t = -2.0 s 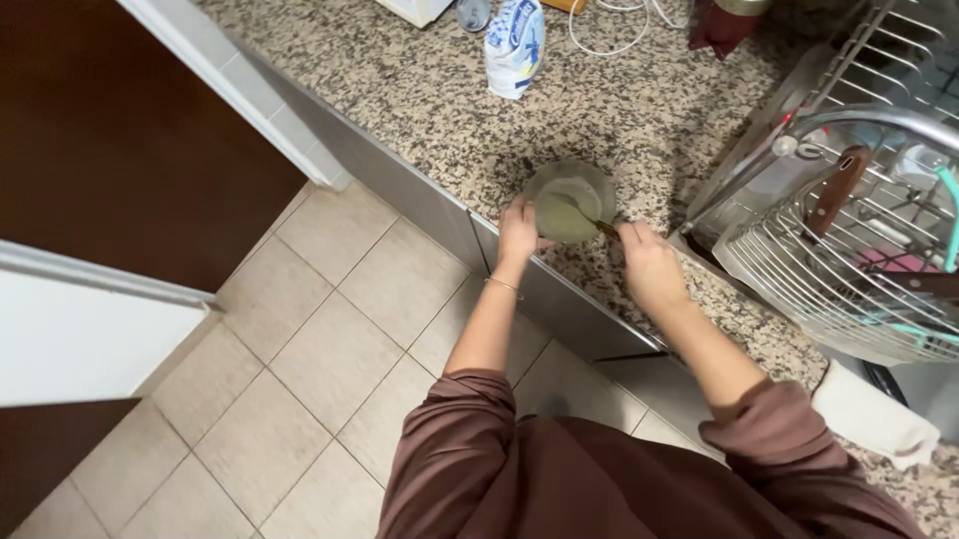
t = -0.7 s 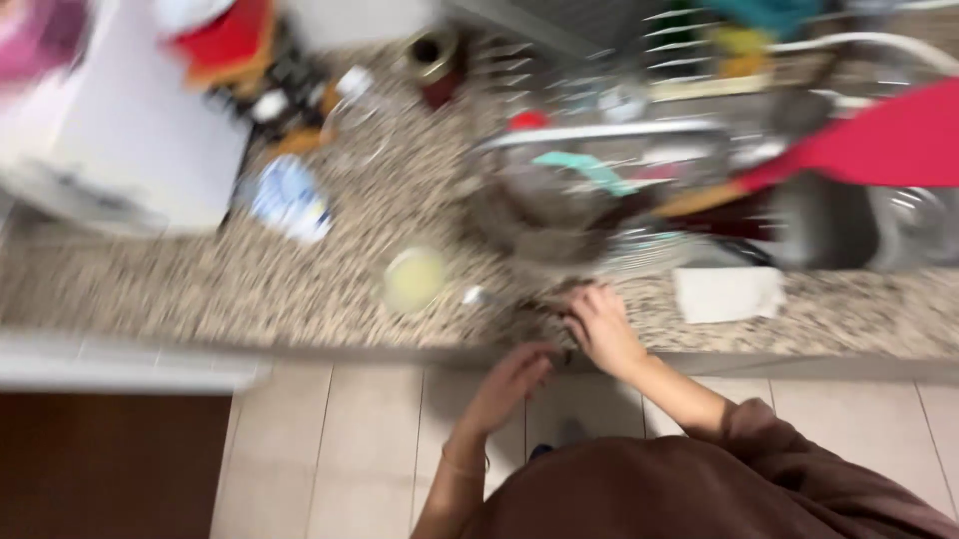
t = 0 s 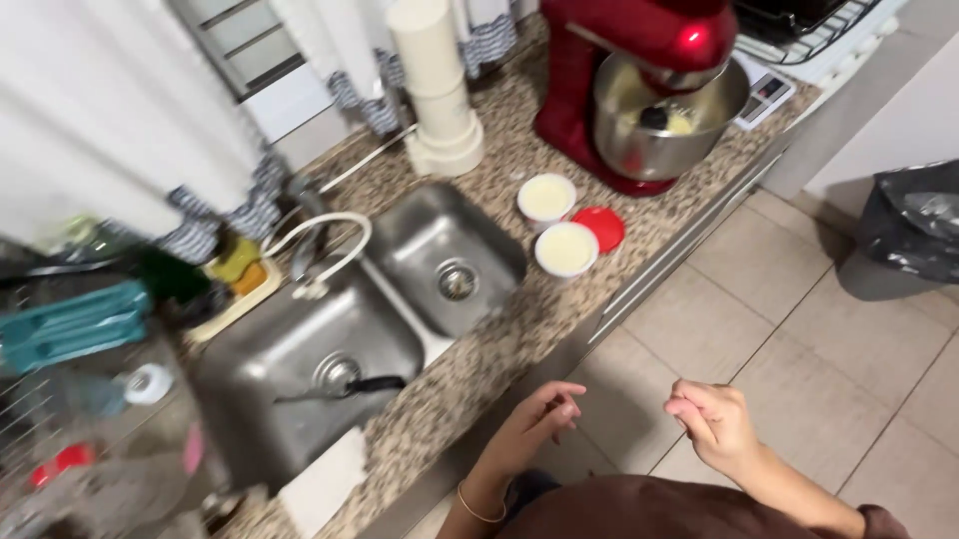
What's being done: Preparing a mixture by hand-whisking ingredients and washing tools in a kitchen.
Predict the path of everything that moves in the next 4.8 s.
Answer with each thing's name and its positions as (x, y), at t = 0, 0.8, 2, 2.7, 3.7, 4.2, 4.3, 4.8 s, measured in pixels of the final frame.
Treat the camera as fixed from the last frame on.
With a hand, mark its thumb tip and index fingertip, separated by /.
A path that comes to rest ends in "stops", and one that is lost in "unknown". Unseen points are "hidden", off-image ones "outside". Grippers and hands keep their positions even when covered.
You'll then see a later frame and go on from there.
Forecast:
red stand mixer: (637, 37) (637, 37) (637, 37) (637, 37) (616, 18) (616, 21) (614, 20) outside
left hand: (567, 409)/(583, 396) (618, 191)/(613, 189) (667, 180)/(646, 173) (664, 182)/(646, 177) (699, 58)/(686, 26) (701, 52)/(686, 26) (700, 49)/(687, 24) (702, 21)/outside
right hand: (663, 399)/(673, 410) (744, 81)/(737, 91) (580, 88)/(573, 101) (574, 81)/(561, 89) (592, 76)/(581, 71) (589, 76)/(579, 73) (588, 76)/(578, 73) (596, 70)/(585, 63)

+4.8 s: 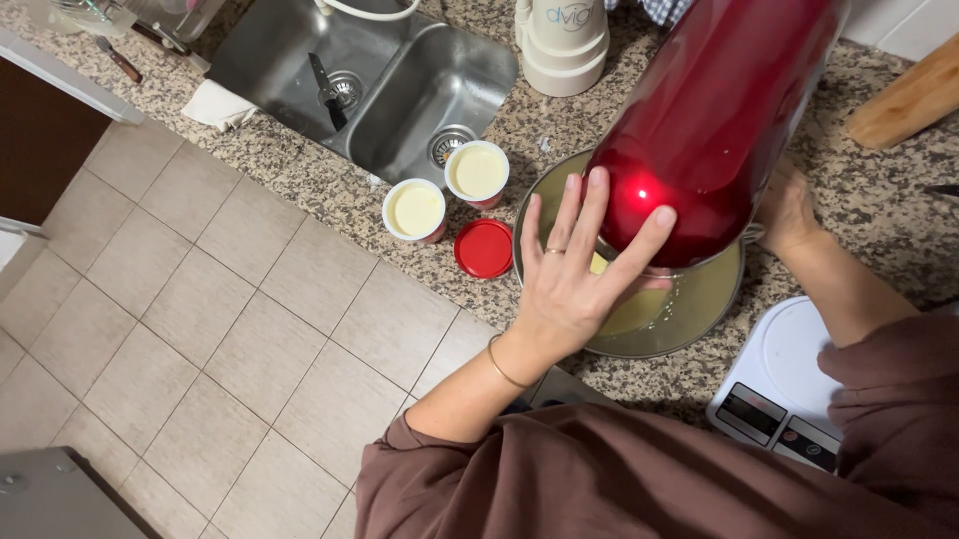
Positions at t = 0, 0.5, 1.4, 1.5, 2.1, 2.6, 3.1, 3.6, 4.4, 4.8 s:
red stand mixer: (712, 127) (729, 106) (756, 96) (758, 95) (704, 120) stops
mixer whisk attachment: hidden hidden (652, 291) (652, 291) (652, 291) (652, 291) (575, 223) (591, 253) (628, 294) (637, 293)
left hand: (668, 276)/(668, 212) (720, 237)/(729, 144) (745, 214)/(769, 71) (745, 235)/(737, 84) (529, 325)/(516, 295) (470, 297)/(466, 279) (430, 275)/(429, 260) (420, 273)/(423, 257) (454, 306)/(457, 291) (461, 328)/(461, 313)
right hand: (732, 193)/(725, 166) (721, 170)/(727, 129) (757, 166)/(752, 150) (777, 163)/(775, 142) (811, 242)/(810, 272) (646, 296)/(695, 218) (594, 242)/(675, 226) (632, 275)/(623, 220) (645, 285)/(659, 248) (653, 275)/(660, 240)

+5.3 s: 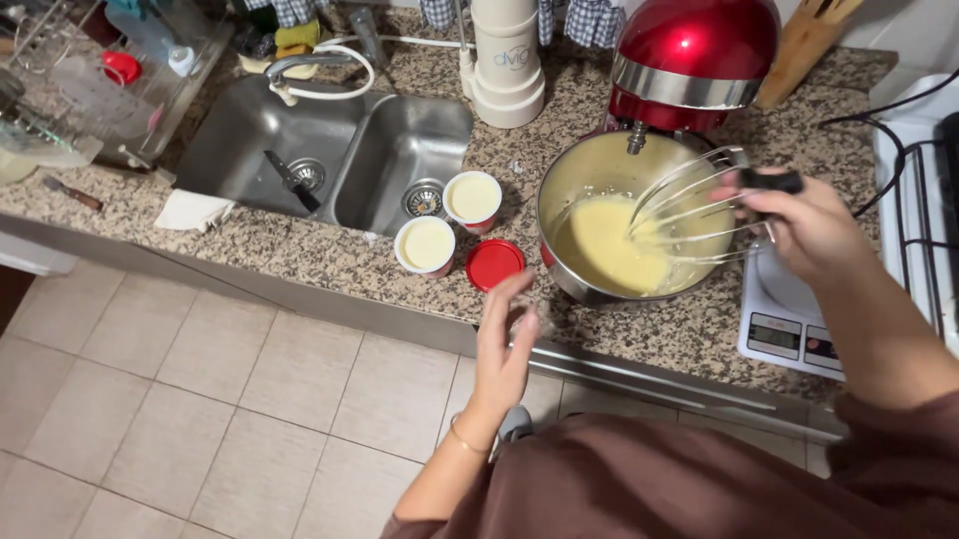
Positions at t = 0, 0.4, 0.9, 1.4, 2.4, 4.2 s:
mixer whisk attachment: (704, 205) (697, 236) (329, 150) (327, 170) (278, 173) (278, 173)
pink silicone spatula: (154, 118) (154, 118) (154, 118) (154, 118) (155, 108) (135, 20)
left hand: (539, 314)/(530, 277) (509, 259)/(551, 217) (192, 291)/(227, 234) (28, 352)/(68, 311) (53, 296)/(85, 267) outside
right hand: (750, 202)/(730, 184) (758, 237)/(703, 232) (391, 154)/(359, 170) (321, 170)/(355, 175) (187, 116)/(188, 110) outside

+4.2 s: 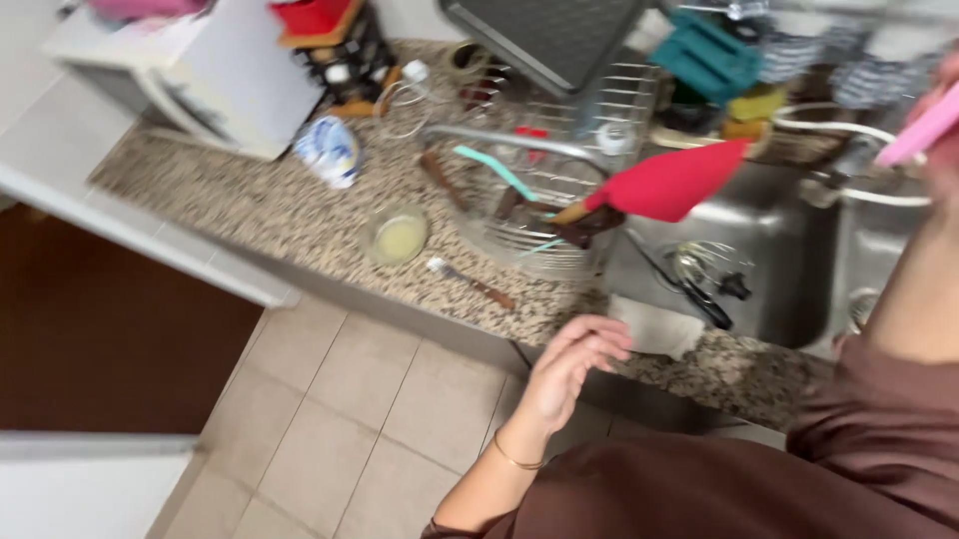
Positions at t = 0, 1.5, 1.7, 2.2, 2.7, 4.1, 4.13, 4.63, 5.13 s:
pink silicone spatula: (922, 132) outside (948, 267) (858, 270) (850, 218) outside outside outside hidden
left hand: (591, 337)/(615, 325) (952, 340)/(945, 355) (918, 326)/(907, 344) (838, 291)/(823, 311) (928, 266)/(941, 276) outside outside outside outside
right hand: (945, 91)/(935, 99) outside outside (909, 242)/(938, 216) (942, 288)/outside outside outside outside (829, 524)/outside

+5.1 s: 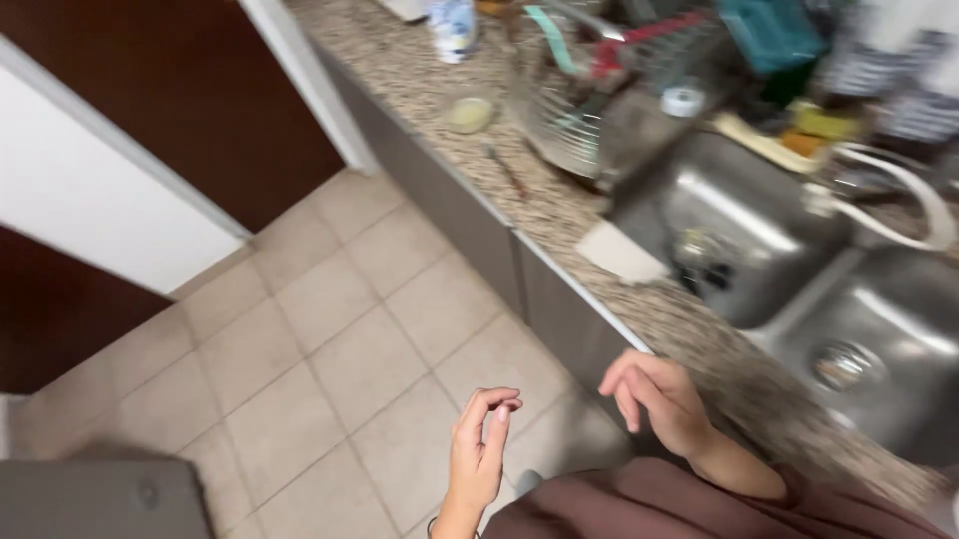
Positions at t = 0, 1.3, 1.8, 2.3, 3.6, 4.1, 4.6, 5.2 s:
metal hand whisk: hidden outside hidden hidden (296, 71) (291, 36) outside (360, 115)
left hand: (503, 407)/(513, 396) outside outside outside (313, 99)/(327, 104) (308, 64)/(321, 78) outside/(317, 6) (357, 131)/(366, 126)

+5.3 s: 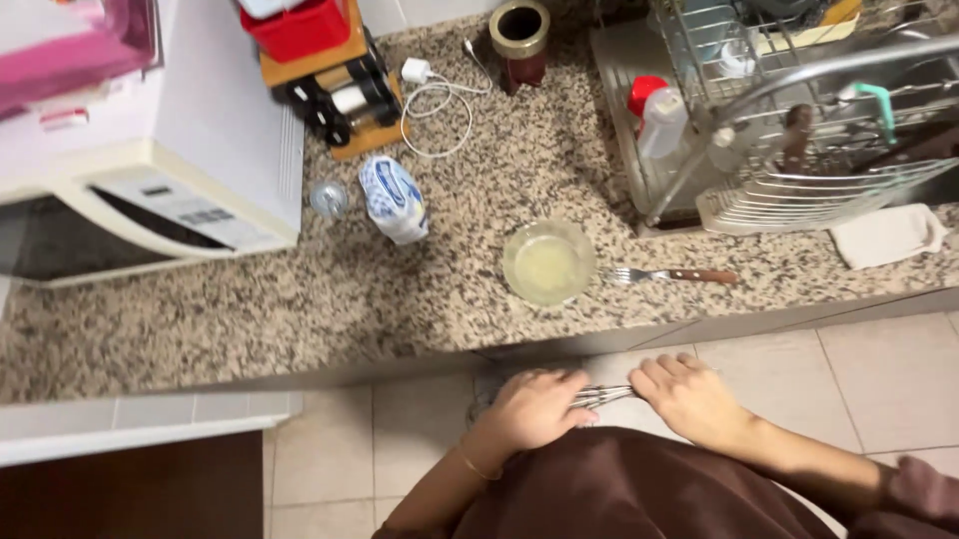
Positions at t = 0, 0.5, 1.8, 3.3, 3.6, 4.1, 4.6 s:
metal hand whisk: (607, 394) (821, 377) outside outside outside hidden hidden
left hand: (592, 415)/(575, 391) (663, 337)/(670, 358) outside outside outside outside outside
right hand: (654, 396)/(643, 380) (886, 376)/(866, 358) outside outside outside outside outside

